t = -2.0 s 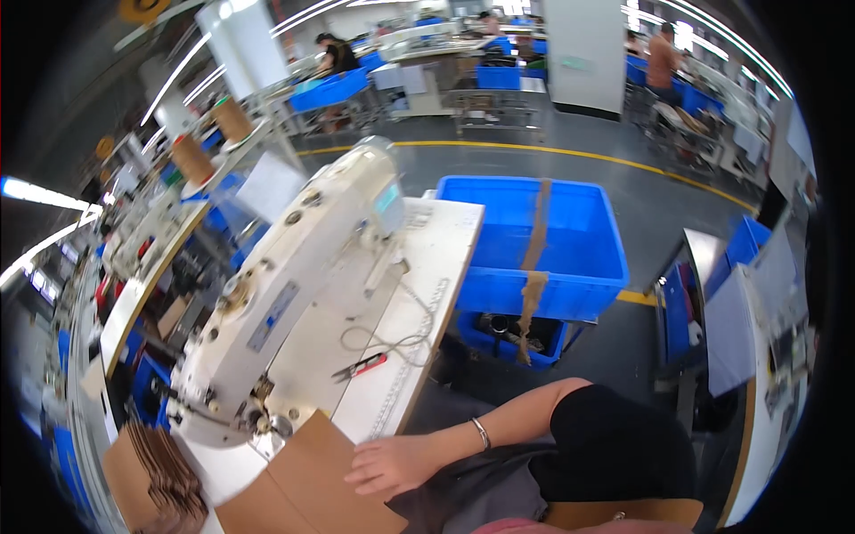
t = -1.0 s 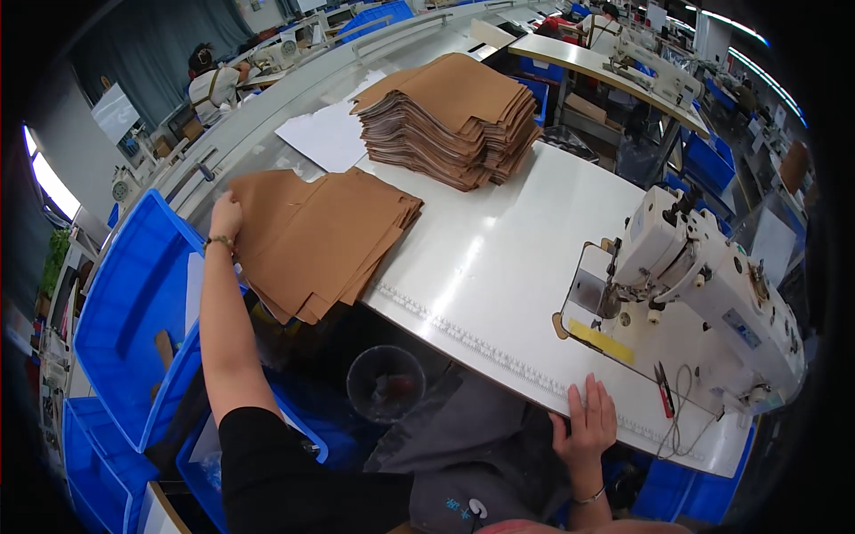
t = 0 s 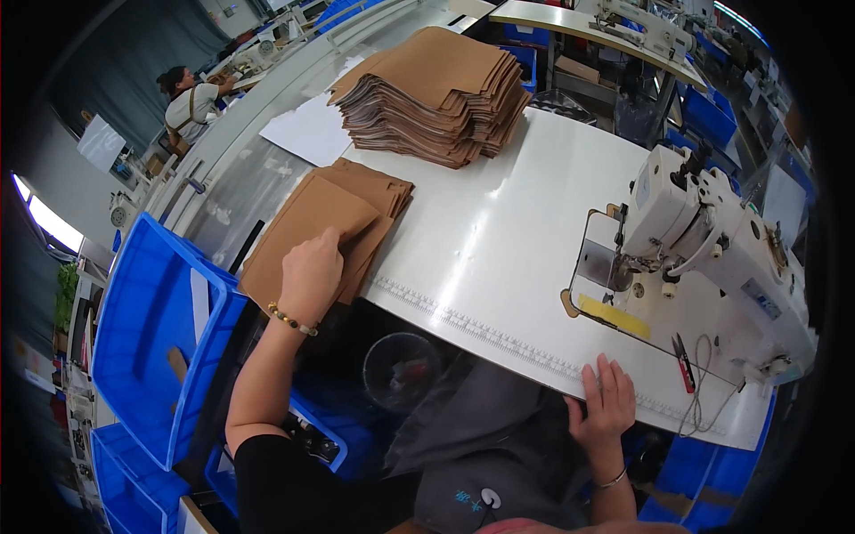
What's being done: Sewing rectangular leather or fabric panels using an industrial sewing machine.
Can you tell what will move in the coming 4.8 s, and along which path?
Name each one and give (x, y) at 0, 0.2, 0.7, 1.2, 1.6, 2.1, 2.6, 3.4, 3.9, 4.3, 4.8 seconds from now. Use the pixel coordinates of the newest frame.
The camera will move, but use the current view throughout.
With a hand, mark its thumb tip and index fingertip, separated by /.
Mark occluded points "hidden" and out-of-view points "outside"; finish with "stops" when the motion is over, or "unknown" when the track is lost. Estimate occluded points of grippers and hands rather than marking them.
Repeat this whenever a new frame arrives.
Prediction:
brown leather panel: (310, 238) (316, 233) (312, 238) (309, 236) (362, 225) stops
brown leather panel: (421, 64) (421, 64) (421, 64) (421, 64) (421, 64) (421, 64) (431, 60) (477, 261) (533, 290) (573, 297) (575, 301)
left hand: (333, 250)/(333, 240) (337, 260)/(339, 240) (332, 268)/(329, 250) (308, 247)/(297, 251) (260, 166)/(246, 174) (419, 149)/(402, 147) (408, 84)/(405, 75) (535, 344)/(532, 333) (525, 341)/(545, 299) (565, 331)/(591, 291) (581, 313)/(596, 288)
right hand: (570, 393)/(587, 368) (568, 394)/(586, 368) (567, 395)/(587, 369) (567, 396)/(585, 369) (565, 394)/(583, 368) (569, 397)/(588, 370) (669, 373)/(675, 361) (572, 328)/(570, 300) (633, 341)/(631, 313) (679, 359)/(677, 324) (617, 281)/(622, 283)

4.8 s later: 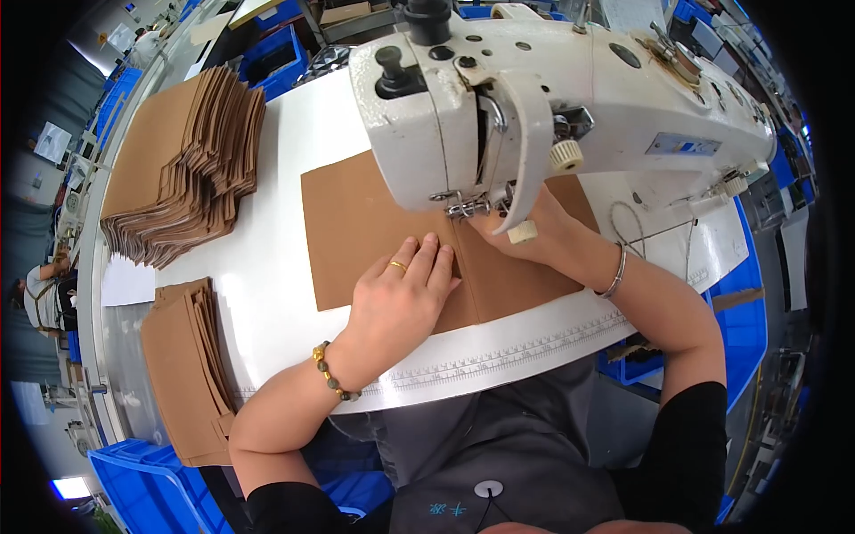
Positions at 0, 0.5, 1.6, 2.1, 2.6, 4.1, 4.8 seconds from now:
brown leather panel: (452, 243) (449, 240) (448, 221) (439, 221) (442, 221) (450, 238) (450, 230)
left hand: (447, 281)/(444, 247) (426, 247)/(438, 230) (476, 290)/(448, 222) (470, 288)/(443, 223) (473, 287)/(445, 222) (431, 221)/(423, 217) (414, 241)/(426, 211)
right hand: (466, 218)/(476, 213) (476, 272)/(485, 263) unknown

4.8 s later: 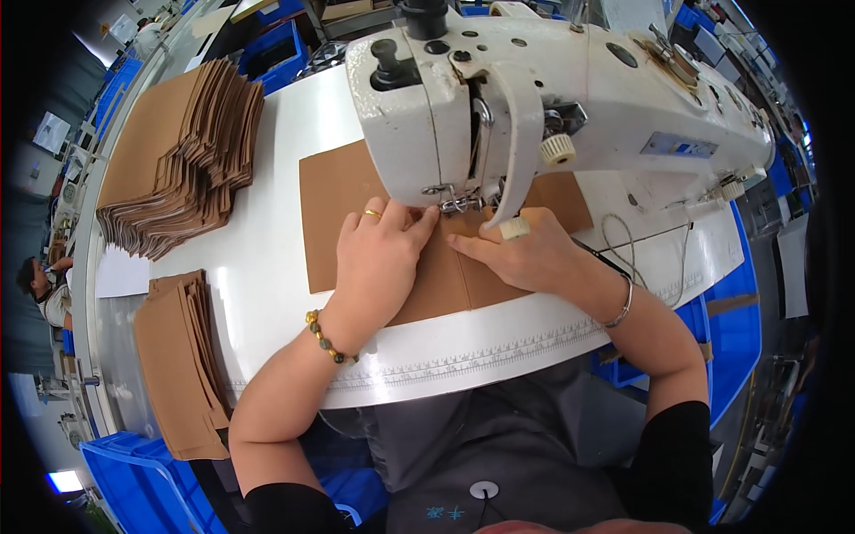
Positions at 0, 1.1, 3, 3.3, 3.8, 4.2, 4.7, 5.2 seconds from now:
brown leather panel: (448, 227) (445, 220) (414, 314) (417, 317) (418, 316) (418, 315) (410, 315) (410, 315)
red and black thread snips: hidden hidden (611, 238) (510, 306) (430, 341) (426, 341) (514, 289) (625, 239)
left hand: (410, 237)/(424, 207) (451, 264)/(422, 212) (396, 371)/(377, 332) (389, 344)/(377, 338) (387, 337)/(378, 335) (387, 335)/(379, 335) (362, 422)/(360, 419) (349, 398)/(345, 395)
right hand: (481, 249)/(456, 241) (479, 243)/(450, 231) (619, 248)/(611, 233) (499, 318)/(496, 298) (431, 356)/(442, 346) (429, 355)/(440, 348) (510, 299)/(515, 295) (613, 248)/(617, 240)

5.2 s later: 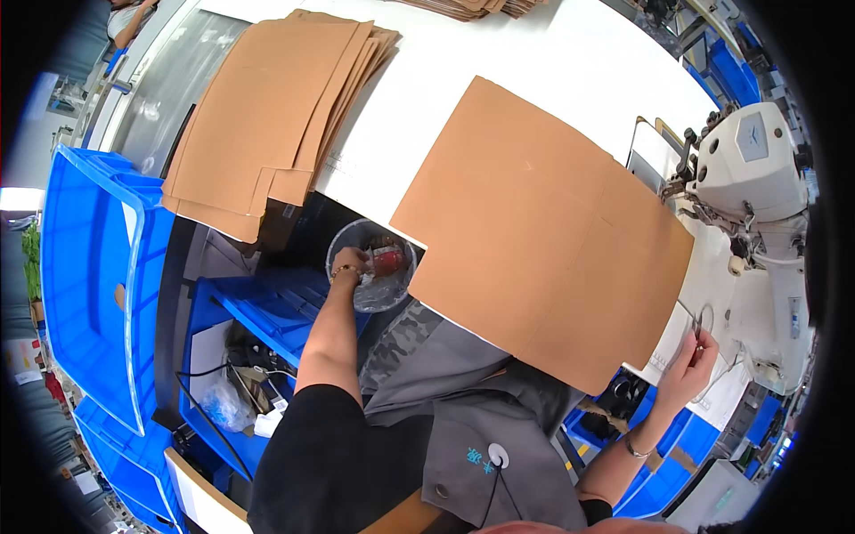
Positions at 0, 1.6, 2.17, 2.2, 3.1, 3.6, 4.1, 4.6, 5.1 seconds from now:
brown leather panel: (541, 238) (231, 104) (232, 116) stops
brown leather panel: outside outside outside outside hidden outside hidden (588, 136) (633, 204)
red and black thread snips: (697, 336) (685, 334) (689, 321) (689, 319) (688, 320) (688, 317) (689, 318) (699, 334) (699, 334)
left hand: (369, 263)/(367, 257) (142, 107)/(132, 112) outside outside outside outside outside (581, 256)/(581, 239) (565, 256)/(601, 208)
right hand: (694, 334)/(697, 332) (683, 331)/(692, 323) (687, 326)/(695, 316) (686, 326)/(694, 315) (683, 325)/(692, 315) (683, 325)/(692, 314) (682, 325)/(693, 314) (619, 293)/(636, 265) (681, 283)/(682, 264)

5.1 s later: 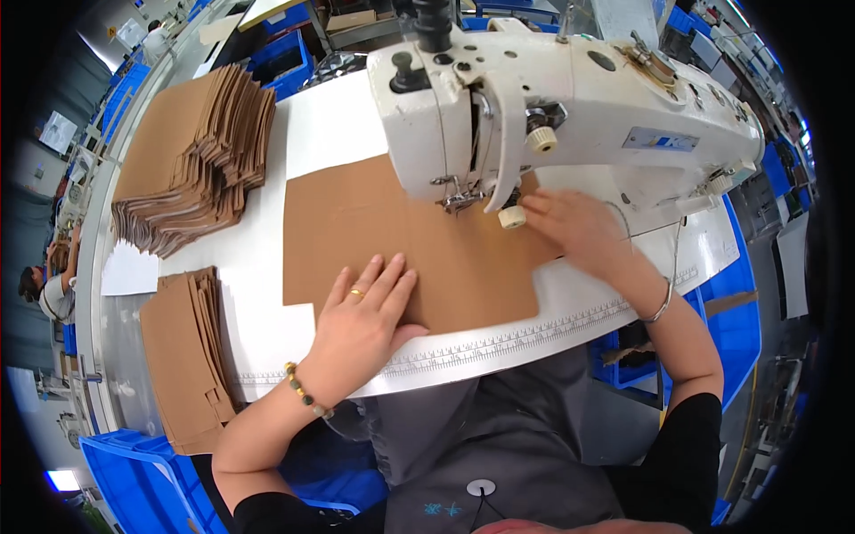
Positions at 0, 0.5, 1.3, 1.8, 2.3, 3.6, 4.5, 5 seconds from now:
brown leather panel: (417, 247) (449, 231) (445, 233) (449, 227) (433, 225) hidden (450, 228) (451, 225)
left hand: (413, 324)/(406, 269) (470, 306)/(455, 251) (423, 242)/(434, 232) (469, 299)/(450, 233) (470, 291)/(442, 226) unknown
right hand: (547, 232)/(532, 218) (499, 217)/(498, 209) (489, 249)/(483, 238) (492, 248)/(478, 228) (608, 208)/(606, 191) (776, 144)/(767, 138) (495, 238)/(473, 218) (485, 253)/(464, 236)

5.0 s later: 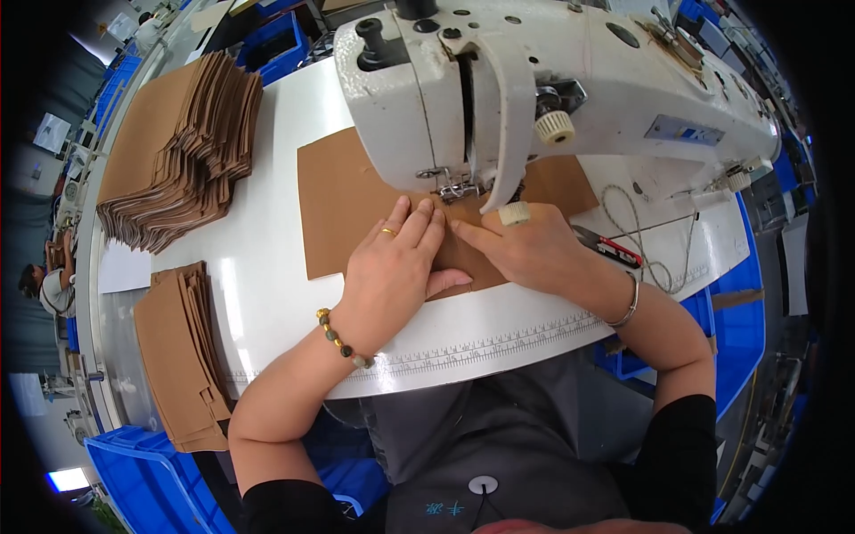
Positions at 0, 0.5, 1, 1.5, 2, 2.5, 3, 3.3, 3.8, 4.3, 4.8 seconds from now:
brown leather panel: (448, 211) (448, 203) (443, 193) (429, 217) (430, 311) (432, 312) (431, 307) (431, 307) (435, 301) (224, 336) (171, 365)
red and black thread snips: (608, 247) (608, 247) (608, 247) (591, 231) (597, 243) (451, 338) (584, 260) (633, 235) (623, 234) (612, 240) (609, 240)
right hand: (485, 243)/(461, 225) (486, 242)/(461, 220) (500, 226)/(482, 211) (564, 242)/(568, 228) (603, 258)/(596, 237) (450, 353)/(470, 337) (569, 269)/(577, 268) (619, 241)/(626, 237) (609, 239)/(619, 232) (603, 247)/(610, 230) (601, 247)/(609, 230)

